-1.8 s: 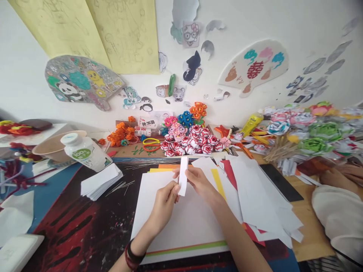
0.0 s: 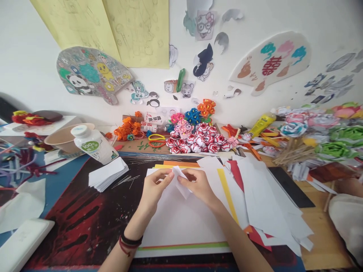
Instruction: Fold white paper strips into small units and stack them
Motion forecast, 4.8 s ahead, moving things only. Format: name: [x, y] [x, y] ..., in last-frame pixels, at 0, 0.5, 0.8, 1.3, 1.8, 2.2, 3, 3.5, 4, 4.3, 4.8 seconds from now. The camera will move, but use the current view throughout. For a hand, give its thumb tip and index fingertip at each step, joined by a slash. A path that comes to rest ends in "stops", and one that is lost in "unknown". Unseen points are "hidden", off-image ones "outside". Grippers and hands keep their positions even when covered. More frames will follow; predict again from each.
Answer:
small white paper strip: [181, 182] [182, 186] [183, 183] [183, 185] [183, 189] [184, 189] stops
left hand: [174, 174]/[174, 172] [177, 176]/[175, 180] [173, 173]/[174, 181] [174, 175]/[175, 175] [174, 176]/[174, 177] [177, 177]/[176, 178] [176, 175]/[176, 177] [171, 172]/[175, 179] [176, 178]/[174, 185] [176, 179]/[173, 188] [178, 178]/[176, 179]
right hand: [179, 178]/[175, 176] [178, 179]/[176, 180] [180, 177]/[179, 180] [179, 179]/[179, 182] [178, 181]/[179, 184] [178, 178]/[182, 185] [180, 181]/[186, 187] [180, 182]/[181, 187] [181, 179]/[192, 186] [181, 180]/[190, 187] [181, 182]/[182, 185]

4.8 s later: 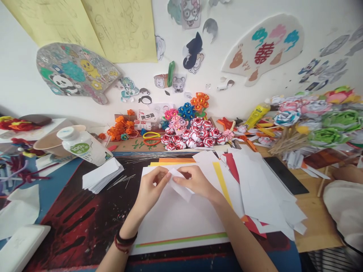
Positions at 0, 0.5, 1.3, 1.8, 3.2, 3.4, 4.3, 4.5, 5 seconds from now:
small white paper strip: [180, 185] [176, 160] [177, 161] [172, 164] [170, 163] [170, 163] [172, 161] stops
left hand: [171, 175]/[169, 176] [169, 172]/[166, 177] [170, 178]/[175, 173] [167, 173]/[169, 177] [166, 172]/[167, 178] [166, 172]/[167, 178] [176, 178]/[175, 184] stops
right hand: [175, 178]/[176, 181] [174, 172]/[171, 171] [182, 171]/[183, 175] [175, 176]/[175, 179] [173, 172]/[175, 181] [173, 172]/[175, 181] [175, 172]/[179, 181] stops

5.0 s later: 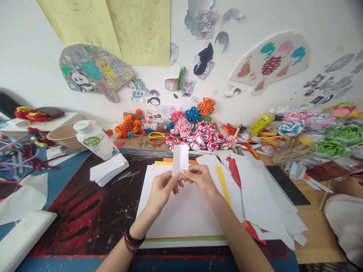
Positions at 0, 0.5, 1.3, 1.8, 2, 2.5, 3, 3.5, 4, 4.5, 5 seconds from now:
left hand: [180, 174]/[182, 184] [181, 176]/[179, 183] [174, 172]/[176, 175] [173, 172]/[174, 174] [173, 172]/[175, 174] [179, 177]/[177, 180] [181, 179]/[179, 184] [182, 181]/[180, 184] [180, 181]/[180, 183] [182, 180]/[180, 178] [179, 178]/[176, 184]

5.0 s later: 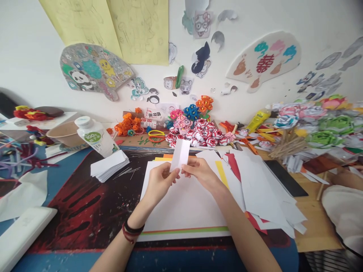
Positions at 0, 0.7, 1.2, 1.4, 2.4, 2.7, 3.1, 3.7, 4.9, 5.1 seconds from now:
small white paper strip: [180, 156] [184, 162] [185, 163] [176, 156] [175, 155] [179, 154] [182, 155] [179, 151] [182, 153] [182, 153]
left hand: [180, 170]/[177, 176] [183, 175]/[180, 180] [182, 176]/[179, 181] [176, 170]/[174, 175] [176, 169]/[174, 174] [180, 168]/[179, 175] [172, 171]/[182, 169] [174, 166]/[175, 165] [175, 165]/[175, 169] [175, 166]/[174, 171]
right hand: [182, 167]/[180, 167] [181, 177]/[180, 177] [188, 175]/[188, 178] [195, 165]/[194, 168] [192, 168]/[191, 170] [181, 167]/[179, 171] [188, 165]/[189, 169] [183, 167]/[180, 167] [180, 173]/[177, 170] [180, 173]/[176, 170]

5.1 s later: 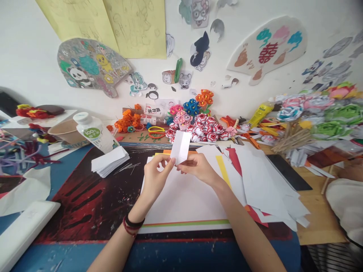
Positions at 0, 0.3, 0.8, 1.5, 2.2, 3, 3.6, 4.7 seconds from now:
small white paper strip: [180, 147] [181, 148] [181, 148] [183, 149] [185, 149] [186, 151] stops
left hand: [173, 160]/[173, 165] [174, 160]/[173, 164] [174, 160]/[174, 164] [175, 160]/[176, 166] [176, 161]/[175, 166] stops

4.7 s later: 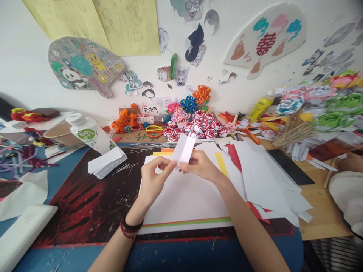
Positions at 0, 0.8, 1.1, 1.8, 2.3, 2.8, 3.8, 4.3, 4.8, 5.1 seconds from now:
small white paper strip: [184, 150] [187, 149] [187, 150] [187, 150] [185, 151] [184, 154] [170, 178] [174, 173] [175, 175] [175, 176]
left hand: [174, 162]/[173, 169] [178, 163]/[180, 171] [181, 166]/[180, 172] [178, 167]/[177, 173] [174, 164]/[173, 172] [171, 164]/[171, 172] [163, 166]/[165, 166] [167, 161]/[167, 163] [170, 165]/[170, 165] [169, 164]/[168, 167]
right hand: [179, 166]/[176, 164] [181, 162]/[179, 162] [181, 162]/[180, 163] [179, 163]/[180, 165] [179, 166]/[177, 166] [178, 170]/[177, 169] [167, 174]/[174, 179] [171, 168]/[176, 175] [171, 170]/[174, 175] [170, 172]/[173, 177]

